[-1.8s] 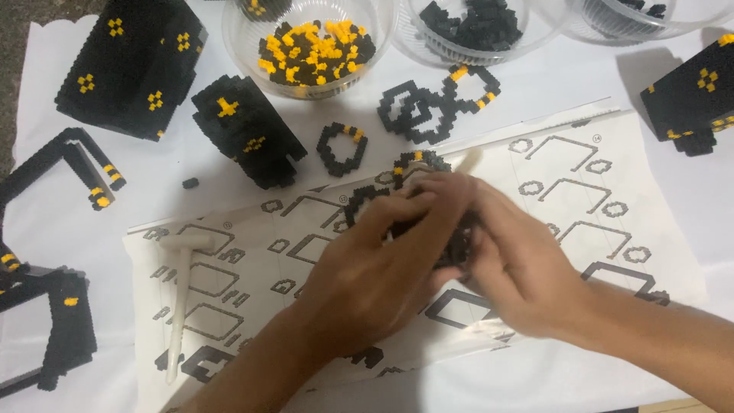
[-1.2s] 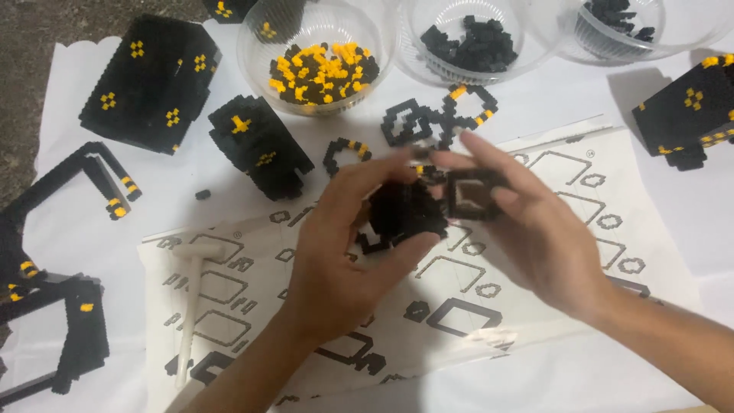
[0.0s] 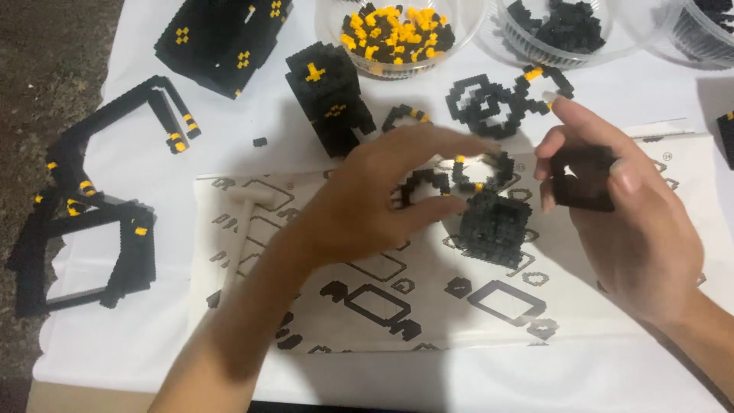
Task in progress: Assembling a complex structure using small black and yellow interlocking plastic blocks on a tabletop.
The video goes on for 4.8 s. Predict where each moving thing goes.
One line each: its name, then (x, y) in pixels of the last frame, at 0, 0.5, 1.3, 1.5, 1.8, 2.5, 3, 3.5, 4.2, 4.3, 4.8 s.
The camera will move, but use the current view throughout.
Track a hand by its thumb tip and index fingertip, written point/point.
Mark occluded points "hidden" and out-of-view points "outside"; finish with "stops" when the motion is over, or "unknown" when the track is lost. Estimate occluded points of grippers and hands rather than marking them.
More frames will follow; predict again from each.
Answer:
black block assembly: (494, 228) (494, 228) (494, 228) (494, 228) (494, 228) (497, 181) (514, 147) (511, 160) (495, 179) (495, 180) (489, 185)
square black block frame: (583, 178) (532, 236) (444, 125) (444, 126) (442, 125) (447, 134) (469, 158) (450, 164) (444, 167) stops
left hand: (463, 202)/(489, 146) (537, 266)/(545, 212) (421, 121)/(416, 97) (421, 122)/(419, 101) (419, 119)/(416, 98) (422, 124)/(424, 110) (448, 142)/(454, 131) (440, 143)/(444, 137) (434, 142)/(447, 152) (436, 143)/(449, 153) (433, 143)/(441, 153)
right hand: (621, 169)/(554, 107) (536, 288)/(559, 120) (486, 287)/(476, 164) (491, 278)/(472, 176) (497, 302)/(475, 159) (514, 222)/(493, 190) (560, 151)/(498, 167) (543, 188)/(521, 134) (507, 227)/(502, 167) (505, 229)/(500, 168) (505, 234)/(495, 163)

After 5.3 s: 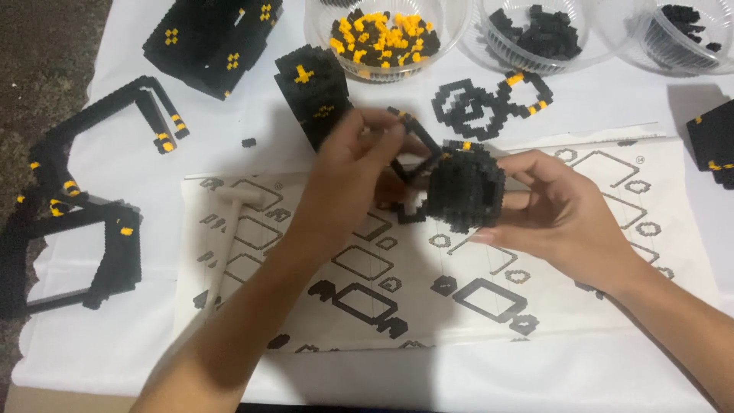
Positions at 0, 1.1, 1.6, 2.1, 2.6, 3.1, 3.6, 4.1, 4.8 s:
black block assembly: (464, 189) (446, 243) (448, 236) stops
square black block frame: (411, 147) (405, 140) (416, 148) (462, 184) (482, 220) (471, 193) (488, 186) (468, 206) (457, 232)
left hand: (402, 130)/(405, 134) (400, 127)/(399, 113) (406, 130)/(416, 114) (441, 162)/(473, 151) (480, 244)/(493, 193) (456, 181)/(448, 168) (460, 199)/(478, 148) (447, 215)/(472, 169) (441, 231)/(456, 201)
right hand: (481, 241)/(482, 185) (470, 287)/(456, 221) (470, 288)/(446, 199) (503, 216)/(489, 185) (507, 214)/(493, 207) (506, 242)/(483, 214) (515, 225)/(513, 190) (490, 253)/(493, 179) (475, 269)/(468, 182)

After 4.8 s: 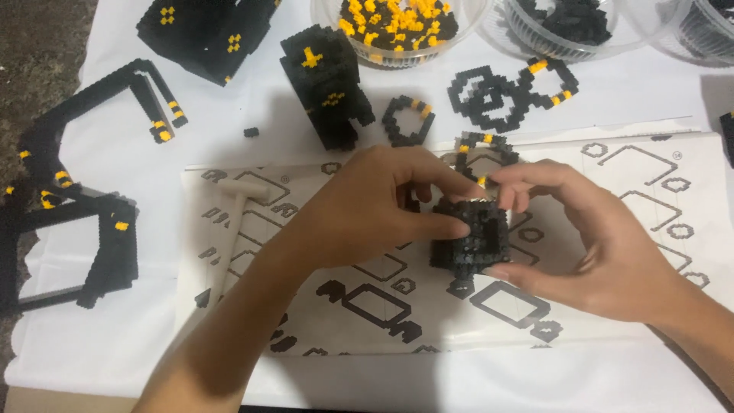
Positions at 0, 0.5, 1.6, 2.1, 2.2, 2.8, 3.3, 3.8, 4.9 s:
black block assembly: (468, 236) (469, 237) (469, 237) (469, 237) (469, 237) (472, 237) (478, 234) (493, 247) (503, 256)
small white mallet: (232, 228) (232, 228) (232, 228) (232, 228) (232, 228) (232, 228) (232, 228) (356, 224) (453, 276)
left hand: (462, 231)/(477, 198) (463, 218)/(486, 179) (462, 229)/(476, 182) (457, 230)/(479, 178) (457, 230)/(479, 176) (456, 222)/(473, 179) (289, 229)/(238, 187) (311, 276)/(332, 242) (431, 307)/(427, 264)
right hand: (496, 272)/(491, 177) (481, 286)/(495, 186) (492, 267)/(484, 178) (490, 267)/(490, 189) (491, 269)/(490, 188) (494, 266)/(498, 182) (491, 258)/(489, 187) (492, 274)/(492, 190) (495, 268)/(487, 217)

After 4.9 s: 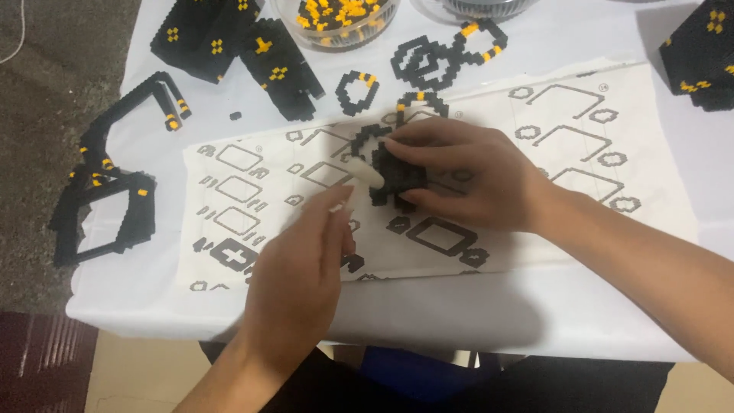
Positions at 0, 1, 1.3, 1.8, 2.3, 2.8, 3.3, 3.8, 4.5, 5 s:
black block assembly: (398, 174) (412, 171) (410, 170) (406, 171) (403, 168) (411, 150) (420, 147) (428, 148) (432, 135) (442, 122)
small white mallet: (352, 189) (381, 182) (387, 184) (384, 179) (374, 157) (368, 135) (358, 127) (372, 135) (376, 90) (395, 105)
left hand: (338, 217)/(351, 194) (358, 216)/(368, 187) (360, 211)/(376, 190) (359, 203)/(375, 188) (358, 176)/(364, 161) (350, 149)/(371, 137) (336, 146)/(362, 145) (357, 150)/(369, 170) (349, 96)/(353, 153) (377, 106)/(390, 140)
right hand: (409, 194)/(388, 146) (405, 220)/(395, 115) (413, 204)/(394, 123) (400, 224)/(402, 146) (443, 203)/(401, 168) (414, 173)/(408, 137) (429, 168)/(407, 126) (430, 167)/(410, 123) (431, 153)/(422, 106) (416, 155)/(432, 91)

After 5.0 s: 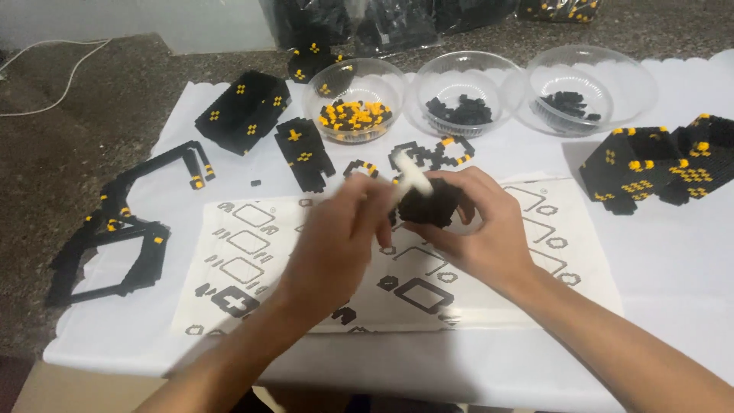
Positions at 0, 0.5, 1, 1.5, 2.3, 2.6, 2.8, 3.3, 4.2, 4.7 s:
black block assembly: (430, 204) (431, 202) (434, 201) (441, 193) (439, 198) (441, 200) (450, 191) (447, 188) (430, 181) (421, 189)
small white mallet: (401, 189) (402, 184) (405, 169) (427, 174) (413, 167) (418, 175) (412, 171) (381, 177) (367, 158) (385, 182)
left hand: (389, 189)/(394, 213) (386, 195)/(391, 232) (387, 179)/(399, 194) (406, 176)/(416, 191) (387, 185)/(411, 171) (399, 197)/(398, 210) (391, 190)/(403, 197) (429, 226)/(407, 165) (400, 189)/(405, 158) (415, 199)/(408, 181)
right hand: (410, 226)/(423, 182) (415, 222)/(429, 175) (417, 223)/(443, 156) (426, 219)/(459, 144) (425, 222)/(454, 147) (437, 226)/(459, 144) (444, 214)/(480, 141) (448, 207)/(462, 204) (454, 192)/(454, 151) (445, 198)/(427, 169)

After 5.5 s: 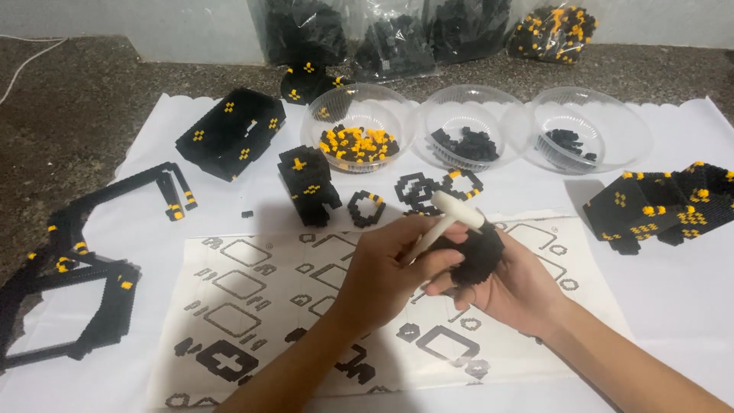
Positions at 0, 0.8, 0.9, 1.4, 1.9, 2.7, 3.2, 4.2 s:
black block assembly: (473, 252) (477, 234) (480, 236) (486, 233) (484, 229) (456, 242) (437, 257) (449, 267)
small white mallet: (436, 232) (419, 195) (438, 206) (440, 203) (379, 200) (337, 225) (310, 240) (310, 240)
left hand: (453, 257)/(458, 240) (409, 215)/(419, 190) (421, 225)/(434, 205) (419, 226)/(431, 213) (370, 208)/(374, 191) (391, 231)/(385, 192) (424, 285)/(436, 224) (425, 291)/(433, 245)
right hand: (485, 222)/(441, 241) (498, 200)/(433, 231) (497, 202)/(435, 233) (502, 199)/(441, 228) (517, 229)/(459, 186) (479, 230)/(429, 228) (458, 251)/(416, 232) (446, 305)/(422, 235)

